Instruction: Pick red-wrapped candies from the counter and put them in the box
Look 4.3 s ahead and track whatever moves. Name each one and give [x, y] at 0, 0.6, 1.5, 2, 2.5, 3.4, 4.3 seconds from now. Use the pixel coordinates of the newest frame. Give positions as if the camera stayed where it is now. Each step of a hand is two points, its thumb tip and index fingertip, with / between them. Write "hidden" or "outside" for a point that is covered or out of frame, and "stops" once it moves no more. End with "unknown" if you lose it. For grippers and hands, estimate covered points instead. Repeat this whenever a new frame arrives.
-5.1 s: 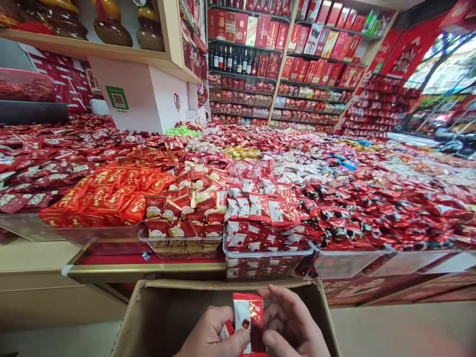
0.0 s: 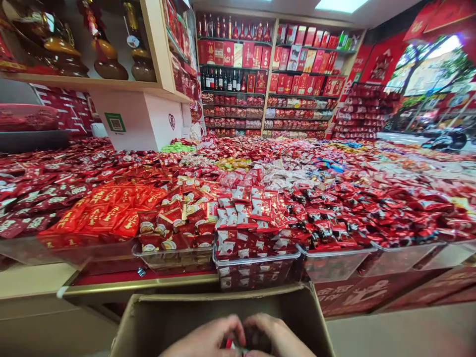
red and white candy packet: [233, 343] [244, 311] [213, 188] [218, 189] [212, 185] [219, 192] [221, 194]
left hand: [245, 356]/[247, 338] [245, 314]/[246, 302] [215, 192]/[214, 185] [214, 193]/[212, 173] [219, 186]/[210, 186] [223, 194]/[215, 196] [224, 196]/[220, 195]
right hand: outside/[241, 339] [258, 322]/[257, 326] [258, 320]/[258, 321] unknown

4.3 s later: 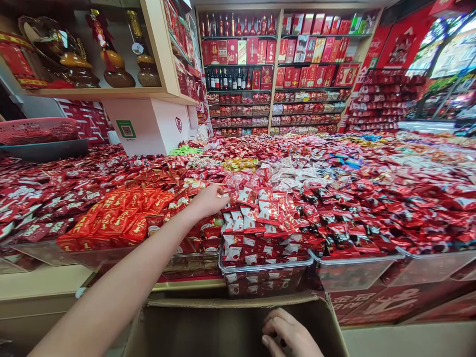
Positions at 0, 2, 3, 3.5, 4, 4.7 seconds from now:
red and white candy packet: outside outside outside outside outside [254, 297]
left hand: [229, 199]/[225, 198] [263, 196]/[259, 185] outside unknown
right hand: [269, 337]/[265, 342] [273, 352]/[264, 347] outside outside outside [264, 294]/[266, 293]

